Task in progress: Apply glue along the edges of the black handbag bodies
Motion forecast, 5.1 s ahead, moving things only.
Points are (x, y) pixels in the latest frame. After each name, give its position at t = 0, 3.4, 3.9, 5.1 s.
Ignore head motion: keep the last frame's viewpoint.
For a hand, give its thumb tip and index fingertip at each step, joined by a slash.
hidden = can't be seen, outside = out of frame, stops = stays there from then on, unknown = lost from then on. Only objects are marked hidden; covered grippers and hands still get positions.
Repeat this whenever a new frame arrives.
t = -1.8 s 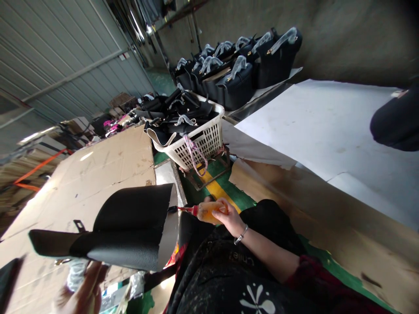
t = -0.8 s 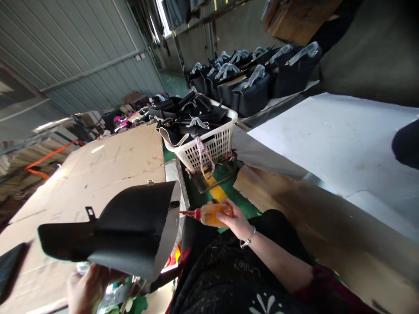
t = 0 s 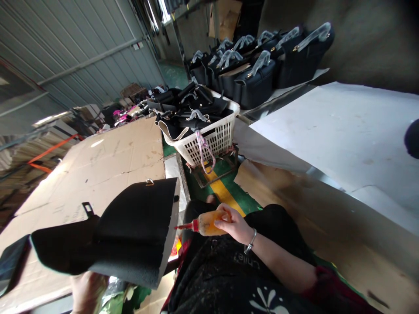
black leather handbag body: (121, 235) (146, 219) (150, 233) hidden
amber glue bottle with red nozzle: (209, 223) (195, 227) (220, 215) (216, 209)
right hand: (214, 222)/(221, 219) (203, 220)/(196, 219) (228, 212)/(224, 206) (221, 209)/(224, 206)

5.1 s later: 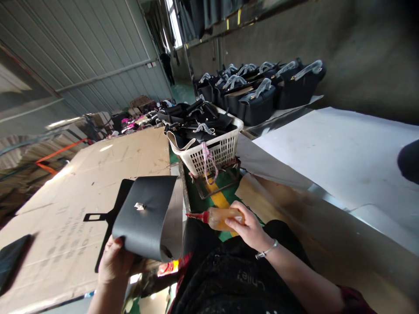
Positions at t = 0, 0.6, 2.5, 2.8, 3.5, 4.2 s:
amber glue bottle with red nozzle: (221, 218) (212, 207) (216, 207) (212, 211) (219, 226) (215, 218)
right hand: (226, 218)/(229, 215) (216, 206)/(219, 203) (219, 207)/(222, 203) (214, 209)/(217, 206) (222, 225)/(226, 222) (218, 217)/(222, 213)

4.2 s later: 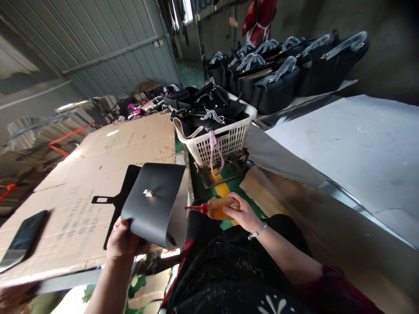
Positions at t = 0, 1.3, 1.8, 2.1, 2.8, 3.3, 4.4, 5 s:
black leather handbag body: (150, 204) (146, 192) (150, 195) (145, 200) (148, 197) (148, 198) (152, 200) (153, 200)
amber glue bottle with red nozzle: (219, 208) hidden (238, 214) (228, 204) (220, 206) (222, 208) (226, 207) (227, 206)
left hand: (128, 220)/(131, 215) (134, 173)/(137, 171) (130, 219)/(134, 213) (132, 232)/(137, 224) (131, 229)/(137, 222) (135, 233)/(135, 228) (137, 234)/(135, 231) (138, 234)/(137, 228)

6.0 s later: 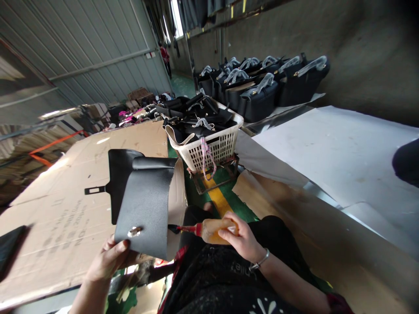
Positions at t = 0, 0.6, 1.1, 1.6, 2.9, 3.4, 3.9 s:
black leather handbag body: (145, 203) (144, 203) (143, 202) hidden (134, 193) (101, 199) (111, 190)
amber glue bottle with red nozzle: (215, 231) (216, 234) (217, 226) (214, 214) (240, 215) (243, 218) (241, 221)
right hand: (218, 231)/(223, 228) (221, 233)/(225, 232) (221, 225)/(225, 223) (218, 215)/(222, 210) (248, 211)/(244, 209) (251, 215)/(246, 212) (249, 217)/(245, 214)

